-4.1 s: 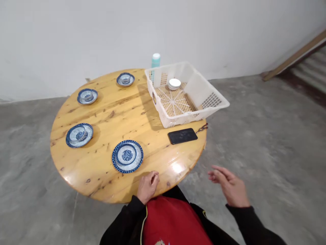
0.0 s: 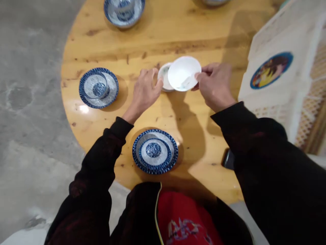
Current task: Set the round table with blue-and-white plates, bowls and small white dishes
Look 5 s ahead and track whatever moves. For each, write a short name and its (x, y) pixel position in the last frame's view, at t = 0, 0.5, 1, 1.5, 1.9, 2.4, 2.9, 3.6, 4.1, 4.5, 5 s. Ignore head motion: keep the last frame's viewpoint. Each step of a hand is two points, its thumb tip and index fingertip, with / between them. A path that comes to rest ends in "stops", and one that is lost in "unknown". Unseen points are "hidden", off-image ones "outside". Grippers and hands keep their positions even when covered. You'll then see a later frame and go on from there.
small white dish with green motif: (189, 128) (204, 164) (192, 169) (193, 171) (192, 171) (191, 172) (190, 169) (188, 171) stops
left hand: (161, 82)/(159, 79) (197, 184)/(198, 181) (184, 173)/(185, 181) (184, 175)/(185, 182) (181, 175)/(183, 182) (182, 177)/(183, 182) (182, 176)/(183, 180) (178, 189)/(178, 191) (157, 202)/(158, 198) (101, 211)/(105, 203) (83, 206)/(90, 198)

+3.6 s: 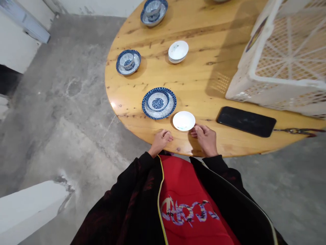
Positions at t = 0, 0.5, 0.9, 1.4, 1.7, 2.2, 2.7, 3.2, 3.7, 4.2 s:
small white dish with green motif: (178, 50) (178, 50) (178, 50) (178, 50) (178, 50) (178, 50) (178, 50) (178, 50) (179, 55) (169, 52)
left hand: (170, 133)/(171, 136) (152, 139)/(154, 140) (112, 140)/(116, 140) (103, 133)/(107, 134) (105, 116)/(108, 118) (116, 101)/(118, 104) (127, 87)/(129, 90) (126, 78)/(128, 81) (125, 79)/(126, 83) (124, 82)/(124, 86)
right hand: (195, 127)/(193, 127) (179, 148)/(178, 147) (134, 144)/(134, 143) (117, 137)/(116, 137) (115, 123)/(114, 123) (121, 106)/(121, 107) (129, 92)/(130, 93) (163, 68)/(166, 70) (178, 64)/(175, 67) (171, 59)/(169, 61)

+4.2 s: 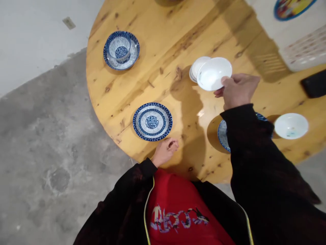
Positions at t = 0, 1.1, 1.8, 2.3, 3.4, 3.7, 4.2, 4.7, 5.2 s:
small white dish with green motif: (214, 73) (185, 136) (184, 135) (183, 133) (184, 131) (183, 132) (182, 134) stops
left hand: (176, 143)/(179, 146) (163, 136)/(170, 138) (159, 135)/(168, 138) (158, 132)/(163, 137) (159, 134)/(166, 137) (176, 139)/(175, 144) (175, 138)/(175, 142) (174, 141)/(173, 146) (166, 152)/(166, 154)
right hand: (220, 78)/(218, 81) (190, 140)/(189, 141) (189, 139)/(188, 139) (189, 136)/(188, 138) (189, 135)/(188, 136) (189, 136)/(188, 137) (188, 137)/(187, 139) (191, 138)/(189, 140) (184, 160)/(182, 159)

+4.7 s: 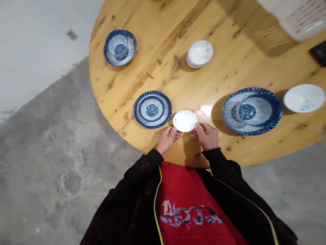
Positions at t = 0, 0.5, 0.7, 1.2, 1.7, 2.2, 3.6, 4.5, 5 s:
left hand: (177, 127)/(177, 133) (170, 139)/(170, 142) (167, 140)/(168, 143) (159, 148)/(159, 150) (158, 161)/(160, 162) (137, 159)/(139, 159) (93, 99)/(99, 104) (102, 55)/(102, 61) (107, 56)/(104, 60)
right hand: (194, 123)/(193, 126) (189, 144)/(187, 145) (182, 149)/(180, 150) (184, 152)/(181, 151) (179, 160)/(177, 157) (153, 156)/(153, 155) (108, 119)/(108, 121) (104, 94)/(106, 97) (102, 87)/(105, 91)

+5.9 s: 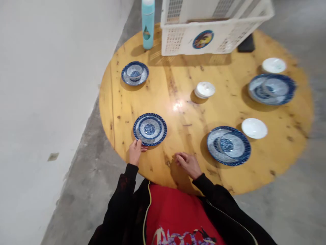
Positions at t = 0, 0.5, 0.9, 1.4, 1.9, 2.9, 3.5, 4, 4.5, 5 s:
small white dish with brown motif: (205, 89) (205, 89) (206, 88) (197, 111) (185, 140) (179, 144) (179, 143) (178, 142) (178, 143) (176, 145)
left hand: (142, 138)/(142, 143) (151, 154)/(152, 157) (160, 155)/(161, 157) (172, 153)/(174, 155) (179, 145)/(180, 149) (173, 148)/(173, 154) (173, 147)/(172, 154) (173, 146)/(172, 153) (173, 147)/(173, 154) (169, 147)/(170, 154)
right hand: (177, 155)/(175, 157) (210, 94)/(209, 99) (212, 95)/(208, 97) unknown

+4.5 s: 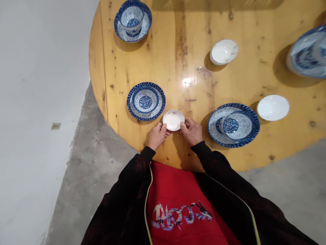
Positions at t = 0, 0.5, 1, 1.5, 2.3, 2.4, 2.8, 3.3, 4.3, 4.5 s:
small white dish with brown motif: (224, 52) (224, 52) (219, 51) (211, 61) (112, 160) (106, 161) (95, 147) (93, 110) (120, 51) (127, 55)
left hand: (167, 123)/(166, 130) (163, 122)/(162, 131) (160, 124)/(160, 131) (160, 126)/(160, 132) (114, 159)/(121, 160) (109, 159)/(115, 161) (96, 147)/(104, 150) (92, 113)/(96, 121) (124, 62)/(121, 67) (126, 61)/(123, 65)
right hand: (182, 122)/(180, 122) (200, 101)/(199, 101) (220, 56)/(216, 61) (211, 75)/(210, 76) (124, 157)/(128, 156) (117, 158)/(122, 157) (107, 145)/(112, 145) (106, 114)/(109, 116) unknown

